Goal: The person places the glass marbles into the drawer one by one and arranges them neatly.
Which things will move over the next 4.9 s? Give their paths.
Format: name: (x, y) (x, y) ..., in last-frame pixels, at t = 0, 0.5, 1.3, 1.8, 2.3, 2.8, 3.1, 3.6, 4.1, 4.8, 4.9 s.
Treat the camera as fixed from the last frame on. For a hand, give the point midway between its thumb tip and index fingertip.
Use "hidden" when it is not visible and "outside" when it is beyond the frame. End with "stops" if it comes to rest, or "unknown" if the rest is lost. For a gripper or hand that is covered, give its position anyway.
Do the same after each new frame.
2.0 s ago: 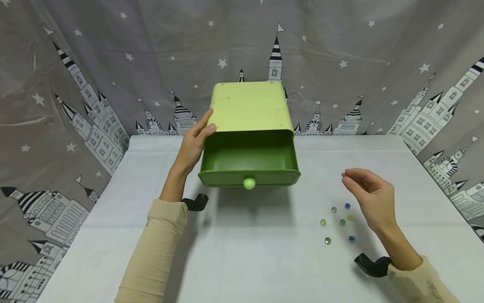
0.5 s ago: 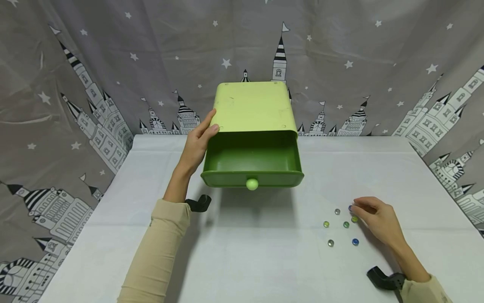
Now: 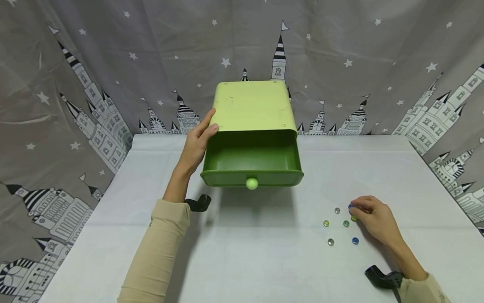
blue glass marble: (351, 207) (351, 207) (353, 202) (354, 201) (355, 201) (357, 198) (363, 189) (361, 183) (340, 175) (313, 157) (307, 154)
right hand: (341, 206) (341, 206) (344, 202) (344, 201) (345, 202) (345, 198) (351, 188) (349, 183) (328, 176) (303, 159) (298, 156)

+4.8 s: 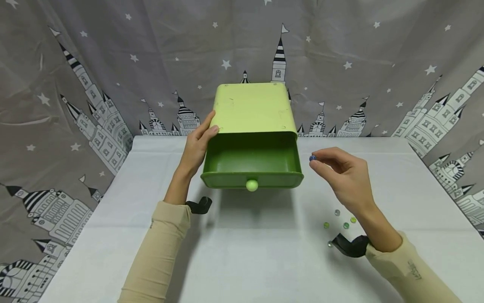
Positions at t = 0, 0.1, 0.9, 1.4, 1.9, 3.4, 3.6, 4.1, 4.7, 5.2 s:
blue glass marble: (312, 158) (307, 156) (286, 142) hidden hidden hidden hidden hidden hidden hidden
right hand: (303, 160) (298, 158) (276, 145) (274, 144) (280, 147) (323, 173) (327, 178) (332, 190) (334, 199) (327, 207)

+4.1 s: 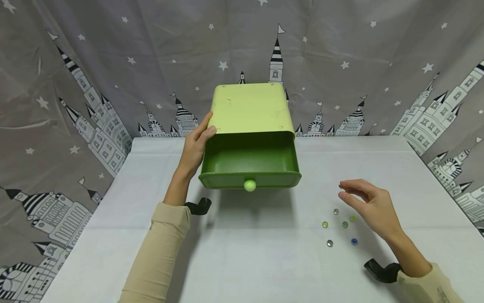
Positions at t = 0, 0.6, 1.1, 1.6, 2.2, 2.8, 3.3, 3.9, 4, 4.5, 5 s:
clear gray glass marble: (336, 211) (336, 211) (336, 211) (336, 212) (336, 212) (337, 212) (337, 212) (337, 211) (338, 211) (338, 208) (344, 198)
right hand: (330, 189) (332, 198) (326, 207) (324, 211) (325, 212) (325, 211) (325, 211) (325, 211) (326, 210) (327, 208) (332, 198)

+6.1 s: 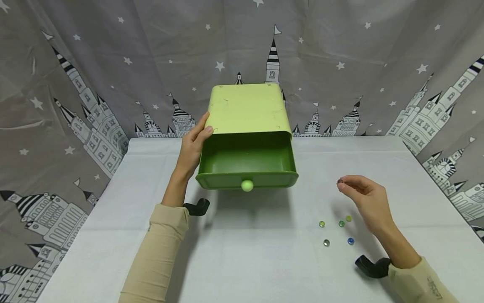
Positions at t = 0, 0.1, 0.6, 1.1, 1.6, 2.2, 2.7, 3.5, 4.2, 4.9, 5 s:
clear gray glass marble: (340, 182) (336, 181) (320, 172) (302, 161) (283, 154) (273, 147) hidden hidden hidden hidden hidden
right hand: (329, 183) (326, 182) (309, 174) (292, 164) (273, 158) (263, 150) (265, 150) (279, 155) (311, 170) (328, 183) (331, 185)

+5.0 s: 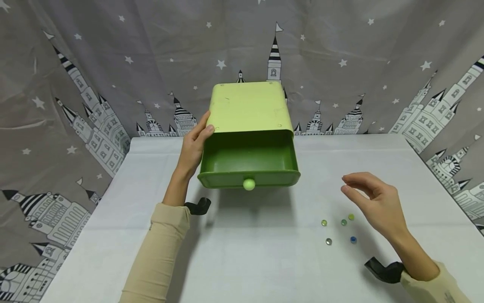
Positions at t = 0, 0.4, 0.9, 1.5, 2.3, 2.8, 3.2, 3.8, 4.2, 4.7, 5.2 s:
green glass marble: (343, 222) (343, 222) (343, 222) (343, 222) (343, 222) (344, 222) (345, 222) (345, 220) (344, 221) (345, 221) (348, 213)
right hand: (333, 184) (339, 194) (338, 206) (338, 212) (333, 219) (333, 221) (333, 221) (333, 221) (332, 221) (332, 219) (336, 212)

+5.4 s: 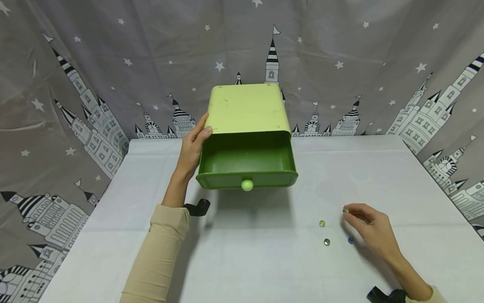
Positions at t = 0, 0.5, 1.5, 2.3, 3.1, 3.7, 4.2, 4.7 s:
green glass marble: (346, 210) (350, 204) (328, 184) (292, 157) (266, 150) (267, 149) hidden hidden
right hand: (335, 211) (339, 205) (317, 187) (283, 160) (256, 154) stops

